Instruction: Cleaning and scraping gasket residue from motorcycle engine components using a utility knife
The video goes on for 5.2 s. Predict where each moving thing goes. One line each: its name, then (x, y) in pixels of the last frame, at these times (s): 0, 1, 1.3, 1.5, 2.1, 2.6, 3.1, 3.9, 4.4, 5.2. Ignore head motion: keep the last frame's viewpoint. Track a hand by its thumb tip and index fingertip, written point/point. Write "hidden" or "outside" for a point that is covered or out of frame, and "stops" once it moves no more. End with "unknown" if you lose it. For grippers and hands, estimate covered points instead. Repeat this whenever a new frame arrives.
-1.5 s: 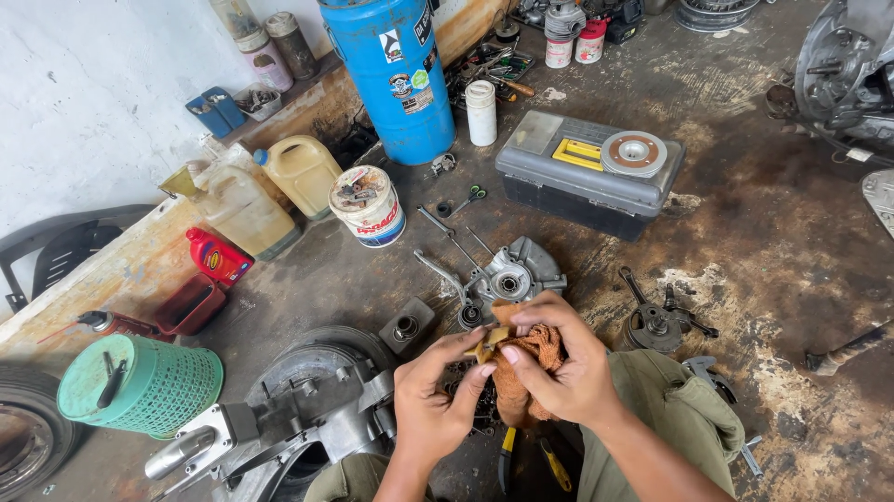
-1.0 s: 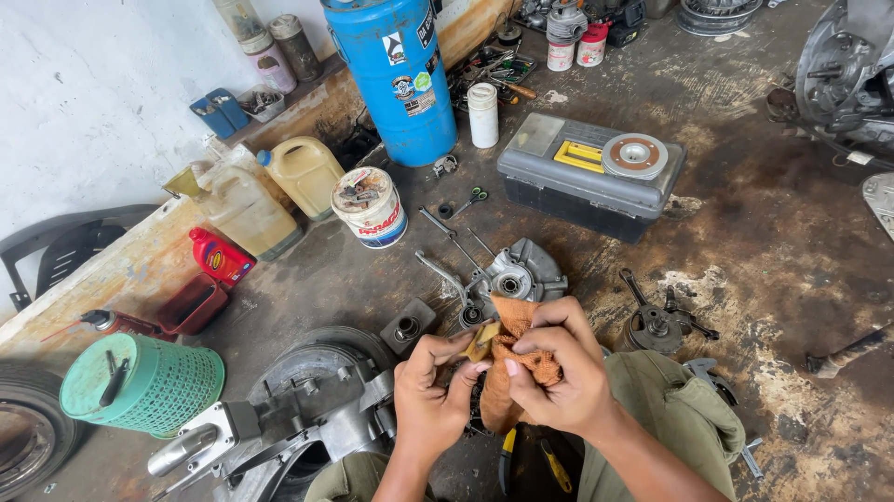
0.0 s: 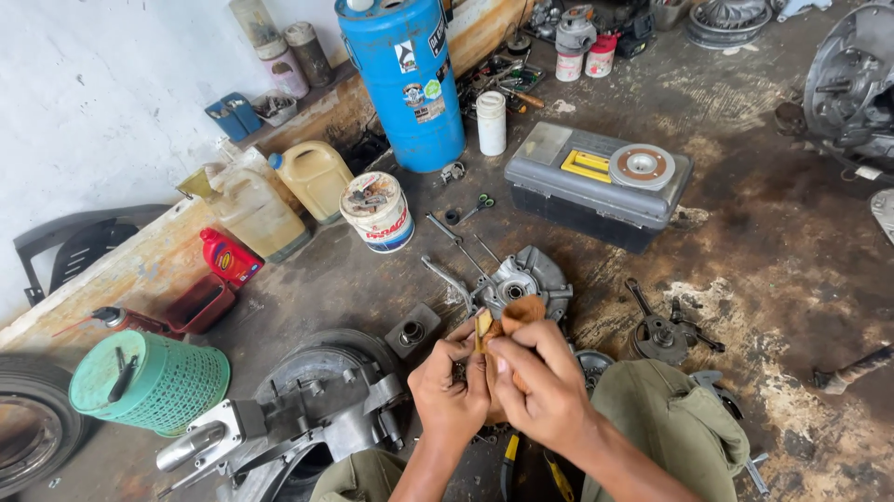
small tan plastic engine part: (482, 328) (473, 339) (469, 336) (478, 340) (486, 361) (489, 379) (491, 379) (486, 342) (483, 328) (485, 328)
orange rag: (517, 323) (516, 377) (520, 370) (516, 376) (521, 376) (516, 402) (513, 388) (531, 345) (505, 367) (500, 378)
left hand: (477, 357)/(466, 360) (473, 355)/(457, 356) (475, 352)/(455, 352) (479, 364)/(465, 357) (480, 373)/(482, 331) (479, 373)/(474, 350) (477, 373)/(472, 361) (479, 373)/(478, 316) (489, 360)/(480, 316) (485, 356)/(481, 323)
right hand: (499, 360)/(491, 340) (531, 341)/(515, 326) (514, 354)/(514, 330) (508, 367)/(504, 337) (491, 384)/(487, 354) (495, 394)/(481, 364) (494, 392)/(490, 371) (529, 345)/(531, 317) (506, 353)/(501, 329) (500, 349)/(495, 332)

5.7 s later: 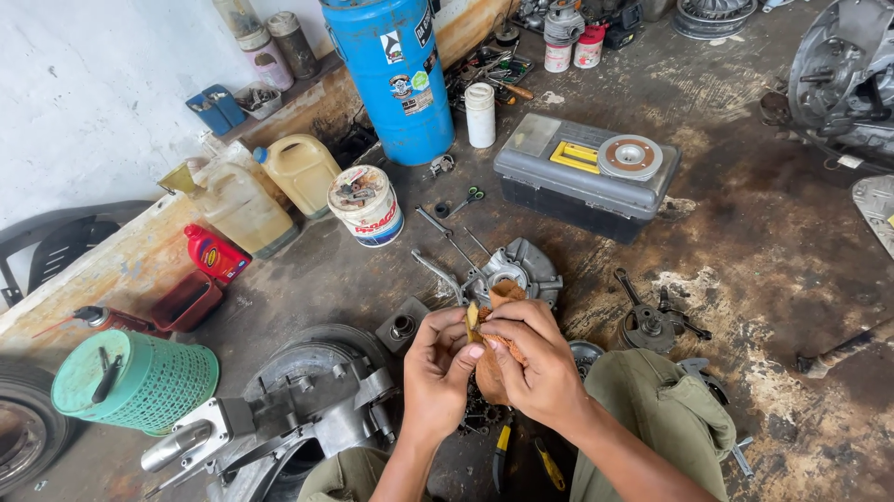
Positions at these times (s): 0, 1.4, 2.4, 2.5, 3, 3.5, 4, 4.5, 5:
orange rag: (494, 360) (489, 375) (484, 379) (485, 379) (492, 375) (485, 382) (484, 366) (499, 371) (495, 359)
left hand: (481, 353)/(469, 315) (469, 339)/(468, 337) (453, 331)/(458, 315) (455, 332)/(465, 317) (461, 336)/(464, 332) (455, 332)/(461, 323) (455, 335)/(464, 316) (455, 329)/(466, 318) (473, 333)/(477, 318)
right hand: (491, 346)/(484, 331) (487, 353)/(490, 345) (487, 348)/(486, 333) (485, 352)/(483, 335) (482, 350)/(485, 333) (492, 342)/(498, 329) (483, 355)/(481, 335) (474, 358)/(463, 325) (494, 350)/(486, 331)

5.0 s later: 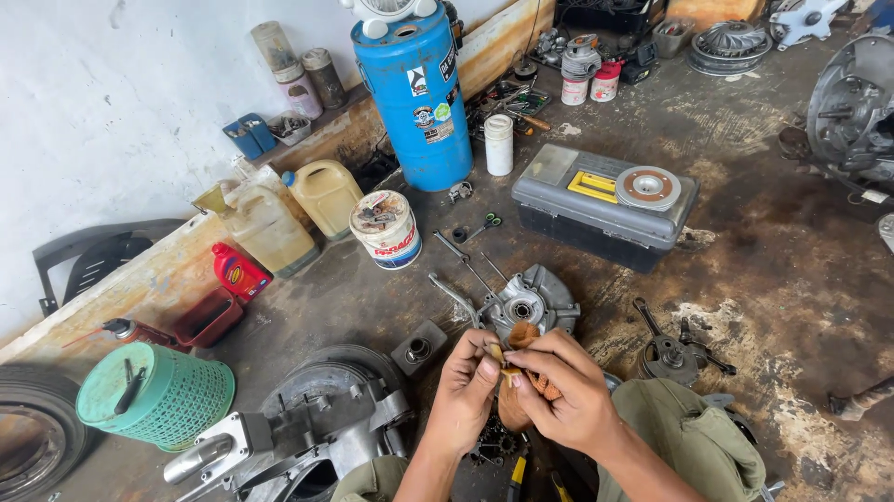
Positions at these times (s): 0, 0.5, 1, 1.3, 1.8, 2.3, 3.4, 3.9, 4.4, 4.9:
small tan plastic engine part: (497, 357) (510, 360) (513, 368) (511, 371) (512, 377) (429, 349) (503, 347) (499, 362) (483, 368) (473, 352)
orange rag: (520, 388) (475, 382) (534, 373) (561, 365) (575, 360) (434, 367) (466, 330) (567, 390) (587, 382) (587, 382)
left hand: (497, 360)/(501, 346) (501, 358)/(514, 357) (503, 364)/(523, 356) (504, 367)/(524, 361) (502, 373)/(521, 364) (411, 335)/(428, 342) (491, 324)/(508, 334) (491, 346)/(494, 354) (470, 350)/(483, 362) (460, 333)/(490, 341)
right hand: (519, 379)/(511, 359) (521, 382)/(521, 359) (515, 391)/(522, 363) (507, 392)/(521, 369) (512, 399)/(528, 385) (491, 379)/(481, 365) (540, 310)/(519, 309) (576, 394)/(593, 379) (512, 466)/(509, 461) (506, 404)/(504, 385)

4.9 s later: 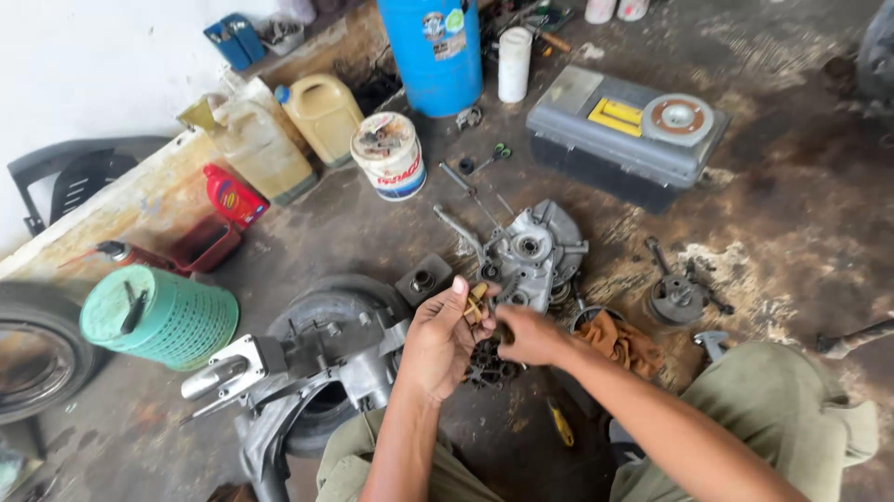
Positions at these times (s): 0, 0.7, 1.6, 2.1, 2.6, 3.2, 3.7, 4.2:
small tan plastic engine part: (475, 300) (500, 333) (524, 333) (525, 322) (525, 323) stops
yellow utility knife: (515, 415) (721, 405) (756, 409) (725, 446) (732, 433) (743, 417) (777, 417) (838, 417)
left hand: (461, 279)/(495, 288) (484, 306)/(522, 312) (540, 360)/(536, 306) (532, 343)/(533, 305) (531, 346)/(518, 304) (533, 345)/(510, 325) (536, 347)/(510, 327) (539, 349)/(510, 330)
right hand: (503, 347)/(502, 329) (582, 356)/(589, 321) (592, 361)/(611, 328) (555, 377)/(586, 350) (555, 371)/(580, 342) (555, 363)/(578, 336) (558, 368)/(579, 343) (564, 364)/(590, 334)

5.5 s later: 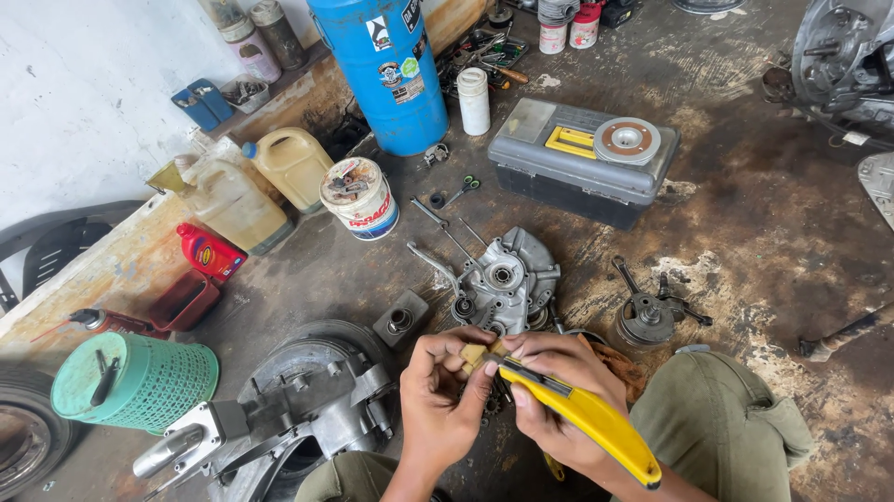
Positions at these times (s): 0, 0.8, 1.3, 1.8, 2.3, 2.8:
small tan plastic engine part: (479, 356) (475, 360) (481, 342) (486, 343) (487, 340) (485, 355)
yellow utility knife: (583, 413) (579, 425) (623, 375) (622, 376) (612, 388) (604, 396)
left hand: (493, 371)/(466, 354) (493, 376)/(465, 356) (487, 364)/(460, 311) (488, 369)/(470, 311) (480, 355)/(482, 320) (474, 356)/(480, 337)
right hand: (512, 392)/(532, 359) (509, 390)/(529, 366) (550, 367)/(565, 339) (548, 364)/(562, 335) (538, 374)/(550, 343) (531, 377)/(548, 348)

